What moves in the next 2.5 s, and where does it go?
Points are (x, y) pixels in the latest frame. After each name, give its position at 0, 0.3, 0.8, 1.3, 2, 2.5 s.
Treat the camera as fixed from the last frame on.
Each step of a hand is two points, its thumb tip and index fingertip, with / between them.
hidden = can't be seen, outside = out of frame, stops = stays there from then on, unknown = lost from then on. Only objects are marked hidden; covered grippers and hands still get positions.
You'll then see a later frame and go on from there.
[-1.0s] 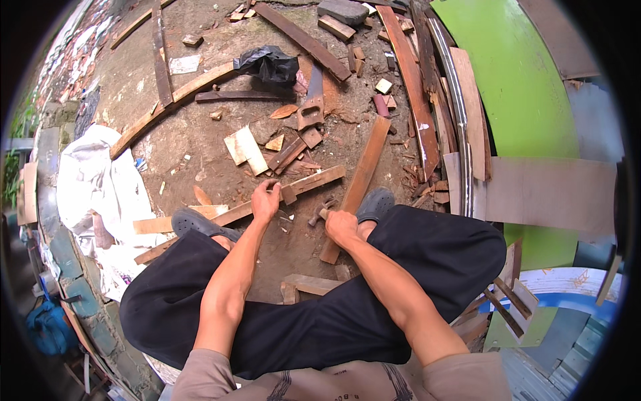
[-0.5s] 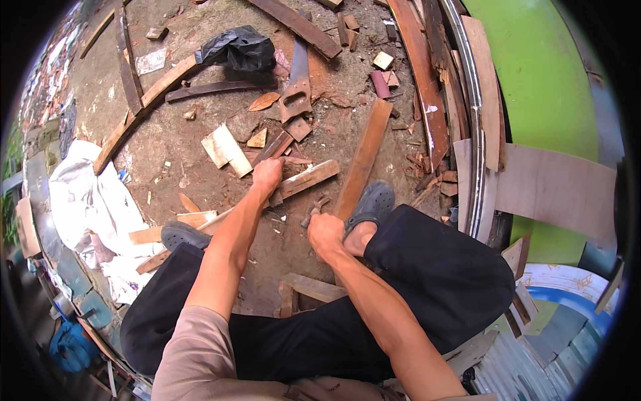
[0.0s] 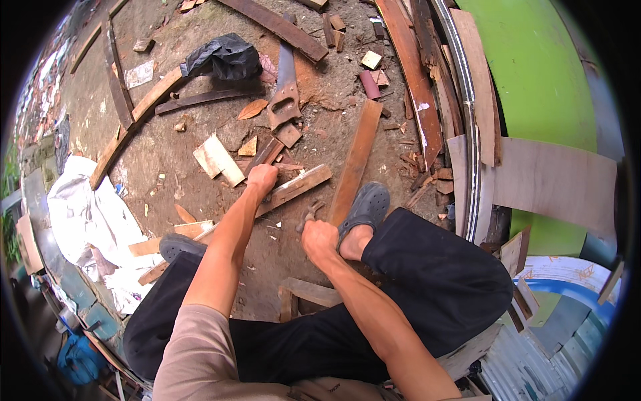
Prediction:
left hand: (272, 176)/(270, 177) (274, 176)/(272, 176) (268, 175)/(258, 174) (285, 166)/(273, 151) (287, 214)/(282, 187) (290, 219)/(282, 194)
right hand: (309, 229)/(311, 232) (310, 229)/(312, 233) (310, 225)/(311, 225) (314, 226)/(315, 225) (322, 230)/(324, 229) (320, 226)/(323, 227)

